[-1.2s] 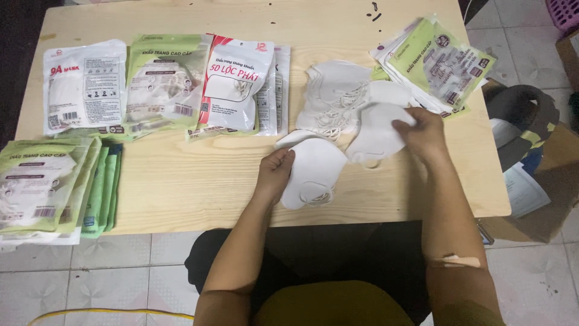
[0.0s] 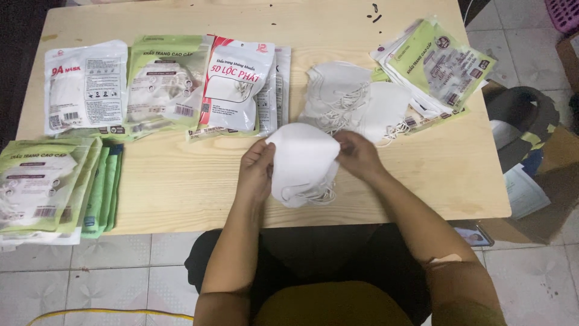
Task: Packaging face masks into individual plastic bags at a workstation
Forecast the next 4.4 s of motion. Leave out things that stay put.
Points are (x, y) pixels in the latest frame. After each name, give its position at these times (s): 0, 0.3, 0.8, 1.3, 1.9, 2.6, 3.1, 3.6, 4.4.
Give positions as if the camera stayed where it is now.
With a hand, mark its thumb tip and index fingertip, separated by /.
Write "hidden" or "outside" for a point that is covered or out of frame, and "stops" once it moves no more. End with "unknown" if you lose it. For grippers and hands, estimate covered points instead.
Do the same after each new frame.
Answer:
bunch of white masks: (306, 193) (309, 184) (336, 139) (332, 119) (327, 111) stops
white face mask: hidden hidden hidden (343, 125) (368, 121) (315, 161) (329, 166) (313, 166) hidden
left hand: (274, 142)/(279, 140) (262, 146)/(265, 144) (268, 142)/(273, 141) (292, 150)/(299, 147) (288, 149)/(294, 144) (284, 152)/(292, 152) (286, 152)/(293, 151) stops
right hand: (331, 154)/(333, 136) (312, 166)/(319, 136) (345, 132)/(352, 117) (358, 120)/(362, 108) (403, 109)/(411, 103) (336, 145)/(340, 140) (348, 140)/(351, 135) (338, 137)/(341, 132) (386, 115)/(391, 110)

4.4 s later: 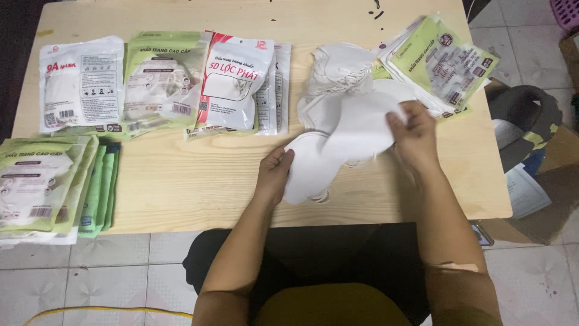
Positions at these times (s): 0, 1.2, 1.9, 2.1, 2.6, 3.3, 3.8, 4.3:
white face mask: (364, 127) (312, 169) hidden hidden hidden hidden hidden hidden
white face mask: hidden (341, 129) (324, 160) (316, 168) (308, 173) hidden hidden hidden
white face mask: hidden hidden hidden hidden (339, 131) (320, 161) (312, 167) (309, 168)
right hand: (388, 114)/(393, 110) (357, 125)/(364, 116) (338, 140)/(344, 134) (330, 144)/(335, 141) (353, 125)/(364, 108) (337, 141)/(340, 137) (335, 122)/(342, 113) (354, 109)/(358, 101)

